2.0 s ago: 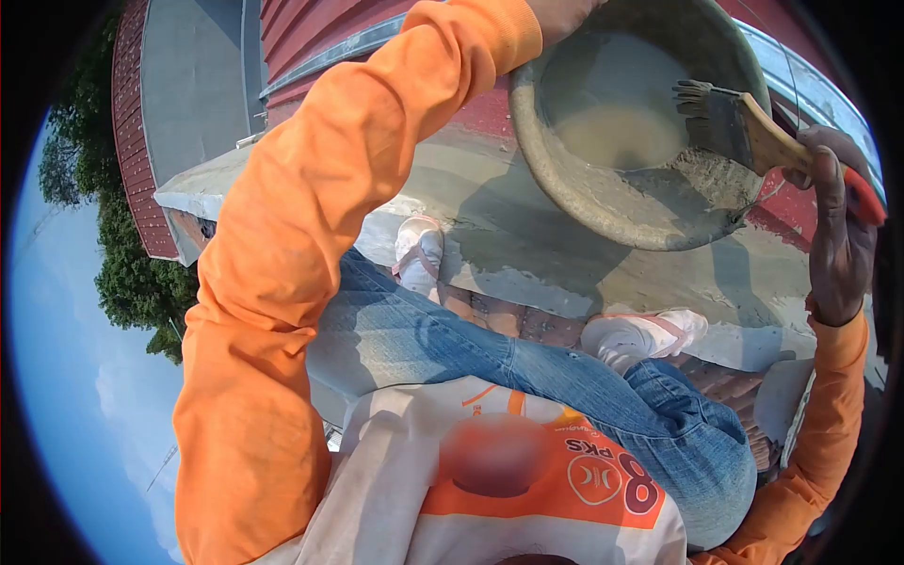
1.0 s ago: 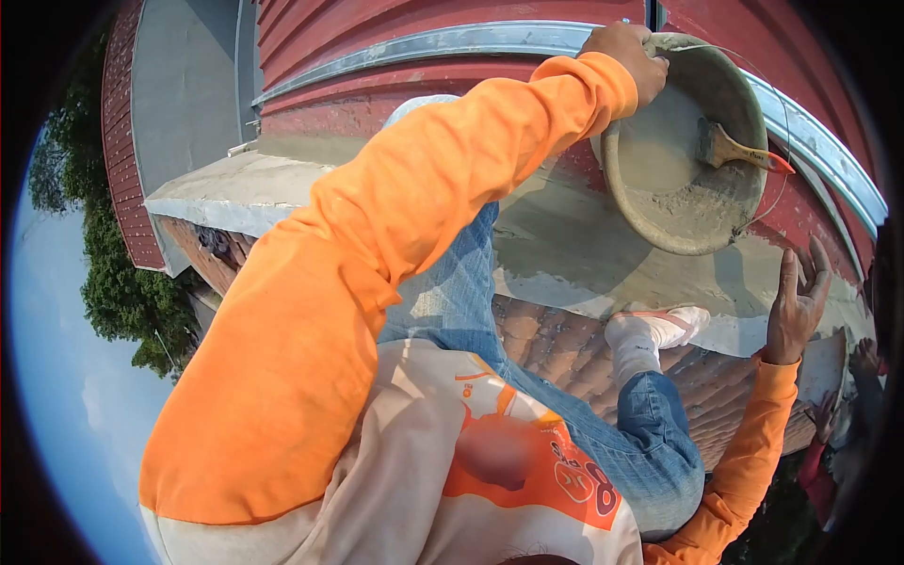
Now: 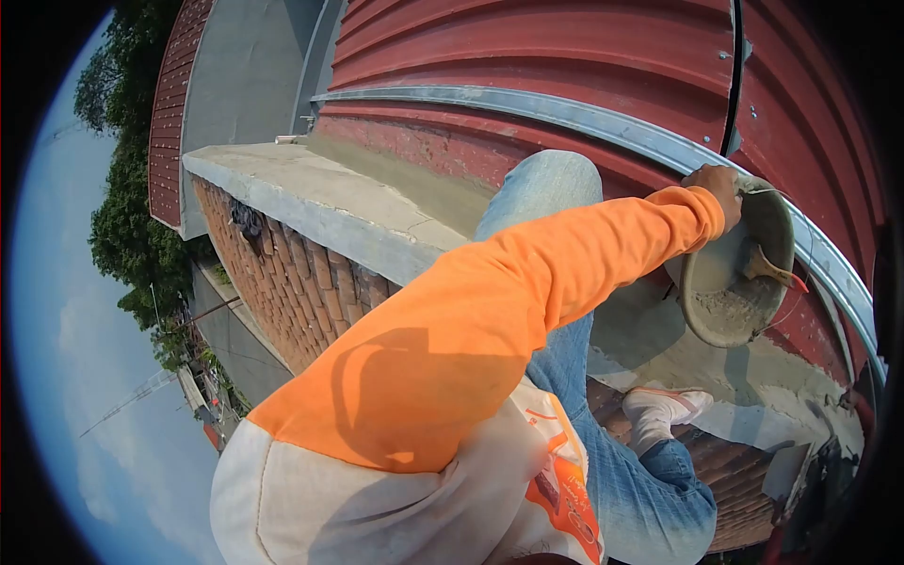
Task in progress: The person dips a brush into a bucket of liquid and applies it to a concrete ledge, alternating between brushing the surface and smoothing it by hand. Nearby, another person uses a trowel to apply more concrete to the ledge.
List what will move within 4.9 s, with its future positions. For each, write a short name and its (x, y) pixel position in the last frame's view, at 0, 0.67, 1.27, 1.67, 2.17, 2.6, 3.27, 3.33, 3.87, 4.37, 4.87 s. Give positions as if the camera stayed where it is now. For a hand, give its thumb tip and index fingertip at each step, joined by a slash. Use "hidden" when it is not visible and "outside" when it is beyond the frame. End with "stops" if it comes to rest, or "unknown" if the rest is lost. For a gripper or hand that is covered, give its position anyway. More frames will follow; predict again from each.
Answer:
grey cement-stained bucket with wire handle: (734, 263) (733, 265) (731, 265) (735, 269) (742, 273) (739, 266) (736, 261) (734, 257) (728, 257) (766, 327) (796, 378)
wooden paintbrush with red-tipped handle: (766, 267) (755, 266) (750, 268) (760, 273) (778, 287) (775, 286) (771, 278) (770, 276) (767, 270) (826, 354) (823, 363)
left hand: (737, 202)/(730, 189) (737, 209)/(732, 196) (730, 208)/(727, 198) (731, 209)/(728, 197) (744, 209)/(741, 191) (745, 206)/(742, 194) (734, 202)/(733, 186) (729, 197)/(728, 183) (731, 202)/(728, 191) (780, 313)/(777, 294) (800, 382)/(800, 364)

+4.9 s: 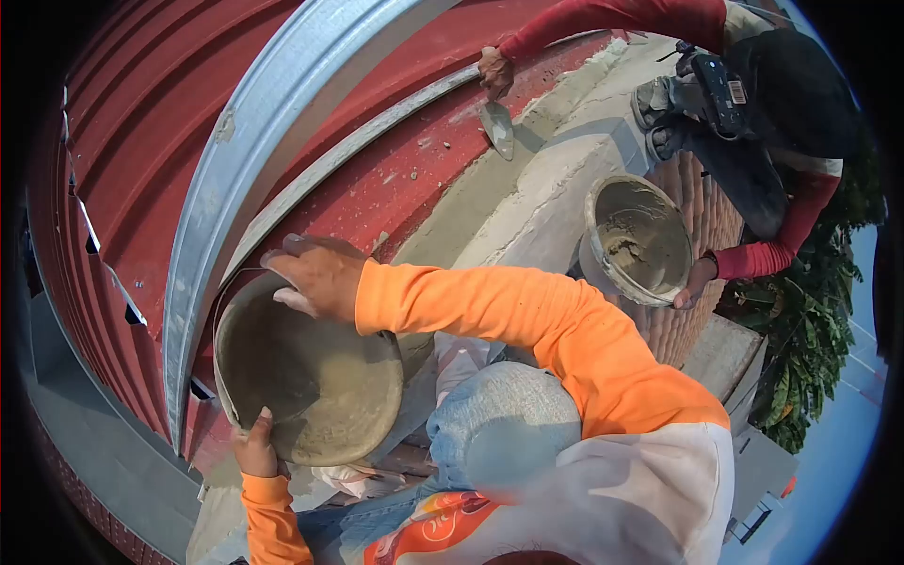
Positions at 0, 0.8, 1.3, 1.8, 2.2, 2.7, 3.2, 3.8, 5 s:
grey cement-stained bucket with wire handle: (308, 367) (275, 376) stops
wooden paintbrush with red-tipped handle: (224, 389) (267, 363) (325, 302) (401, 253) (438, 168) (382, 302) (474, 146) (357, 283) (421, 275)
left hand: (265, 412)/(257, 394) (245, 415)/(238, 405) (240, 413)/(235, 402) (242, 414)/(235, 402) (242, 415)/(234, 404) (241, 414)/(234, 403) (241, 414)/(234, 403) (240, 412)/(237, 404) (237, 409)/(229, 398)
right hand: (290, 303)/(279, 272) (280, 380)/(269, 367) (342, 263)/(334, 276) (399, 227)/(402, 236) (432, 158)/(446, 156) (390, 296)/(384, 292) (465, 144)/(476, 147) (381, 287)/(381, 269) (429, 258)/(431, 258)

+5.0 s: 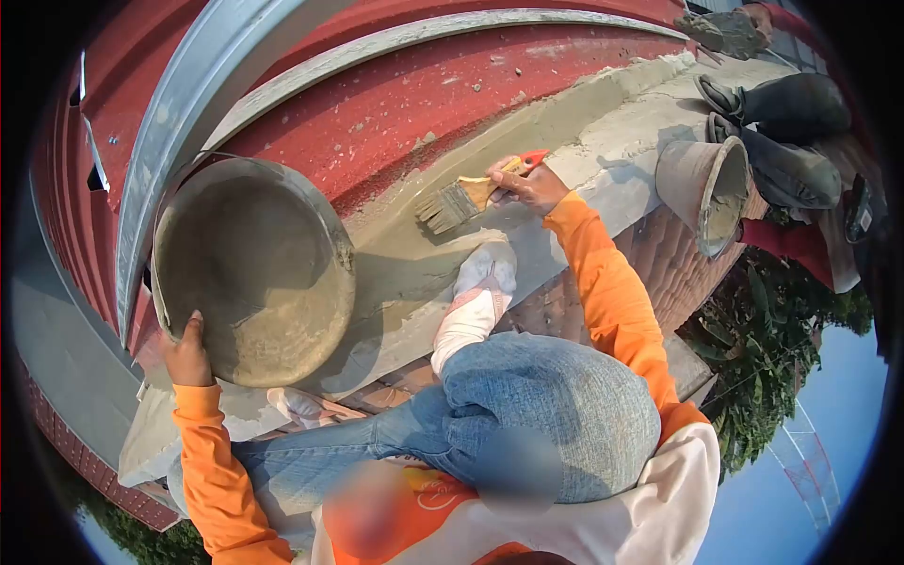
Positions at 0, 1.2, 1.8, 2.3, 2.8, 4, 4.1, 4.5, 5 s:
wooden paintbrush with red-tipped handle: (477, 192) (466, 229) (530, 160) (564, 139) (416, 209) (416, 226) (389, 258) (443, 220) (450, 224)
right hand: (496, 174)/(494, 177) (475, 231)/(469, 220) (528, 164)/(531, 160) (568, 122)/(574, 128) (452, 198)/(449, 177) (411, 200)/(423, 207) (397, 231)/(410, 238) (443, 197)/(454, 202) (448, 206)/(457, 206)

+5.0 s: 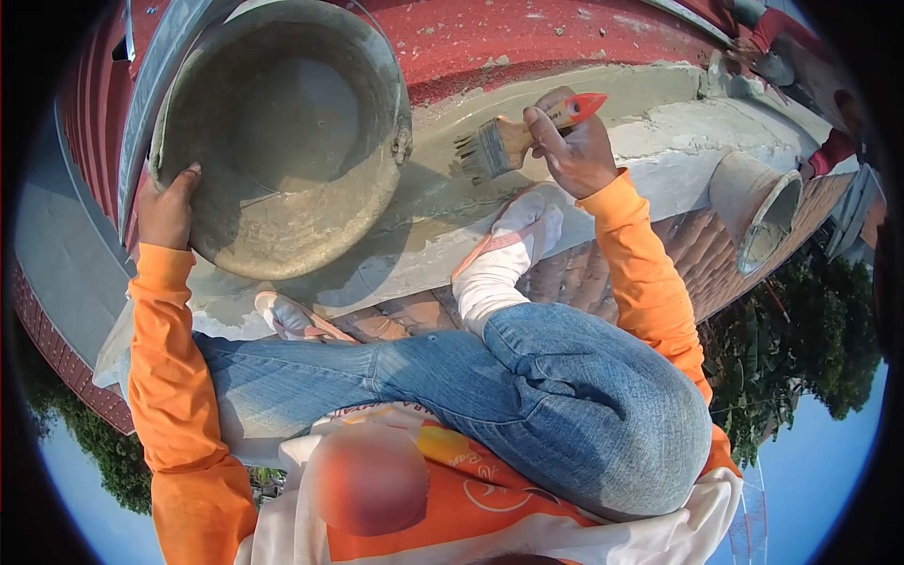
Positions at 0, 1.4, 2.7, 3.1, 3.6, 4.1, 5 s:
grey cement-stained bucket with wire handle: (281, 138) (277, 141) (266, 150) (263, 148) (258, 130) (275, 143) (267, 146)
wooden paintbrush with red-tipped handle: (523, 136) (665, 100) (677, 102) (566, 127) (355, 152) (584, 64) (581, 100)
left hand: (191, 163)/(193, 150) (188, 173)/(187, 154) (180, 176)/(181, 165) (181, 175)/(183, 161) (183, 180)/(183, 162) (187, 171)/(187, 155) (183, 171)/(183, 160)
right hand: (527, 115)/(534, 120) (666, 76)/(672, 91) (677, 91)/(680, 98) (568, 121)/(579, 114) (389, 187)/(372, 169) (646, 53)/(628, 57) (596, 75)/(594, 95)

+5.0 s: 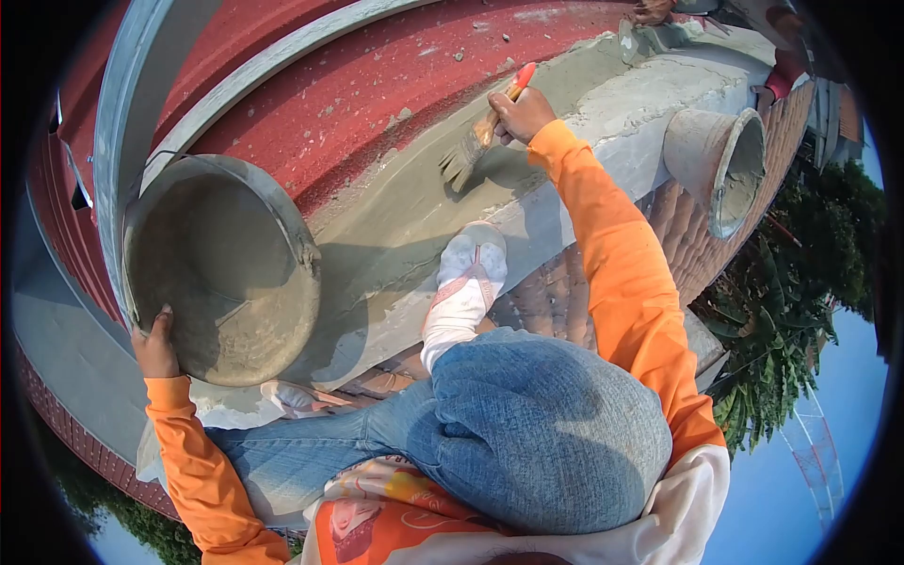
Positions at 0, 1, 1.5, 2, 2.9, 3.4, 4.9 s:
grey cement-stained bucket with wire handle: (222, 270) (219, 273) (234, 261) (228, 263) (219, 280) (222, 276) (339, 146)
wooden paintbrush with red-tipped handle: (484, 130) (600, 35) (273, 303) (494, 93) (492, 86) (543, 56) (611, 67)
left hand: (162, 310)/(160, 299) (161, 311)/(157, 295) (176, 309)/(173, 293) (162, 302)/(159, 287) (164, 309)/(161, 294) (173, 308)/(168, 292) (269, 203)/(265, 199)
right hand: (490, 98)/(498, 118) (623, 29)/(621, 37) (287, 296)/(278, 285) (542, 64)/(526, 72) (500, 92)/(499, 84) (549, 62)/(541, 55) (631, 73)/(624, 73)

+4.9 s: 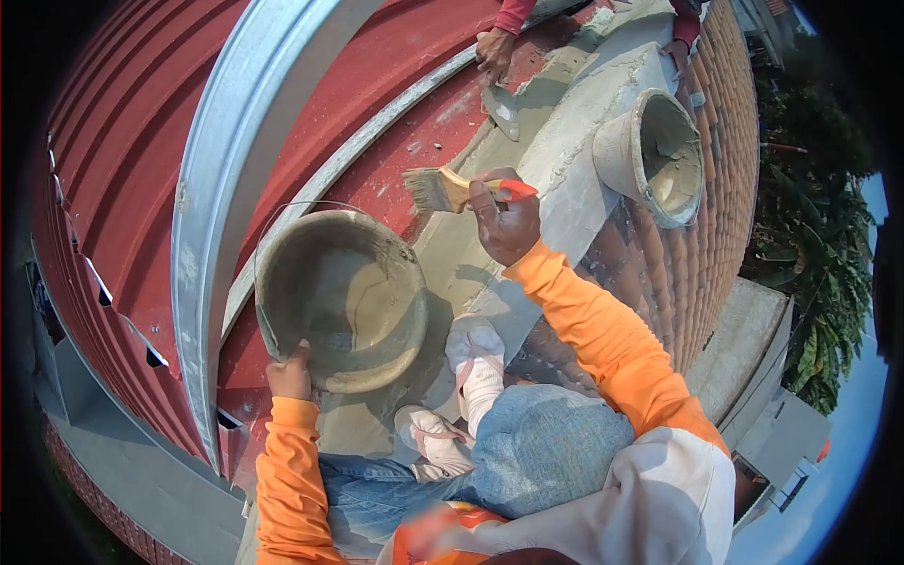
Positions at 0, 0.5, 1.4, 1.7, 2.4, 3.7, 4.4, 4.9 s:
grey cement-stained bucket with wire handle: (340, 301) (337, 288) (325, 287) stops
wooden paintbrush with red-tipped handle: (460, 191) (346, 300) (510, 152) (522, 134) (490, 179) (510, 152) (548, 87) (488, 198)
left hand: (309, 350)/(306, 347) (297, 325)/(292, 326) (285, 321)/(281, 320) (286, 323)/(280, 320) (283, 327)/(278, 323) stops
right hand: (474, 187)/(475, 186) (363, 316)/(351, 298) (515, 124)/(520, 138) (518, 117)/(524, 122) (484, 158)/(491, 169) (497, 135)/(511, 140) (536, 77)/(548, 77) (491, 203)/(491, 191)

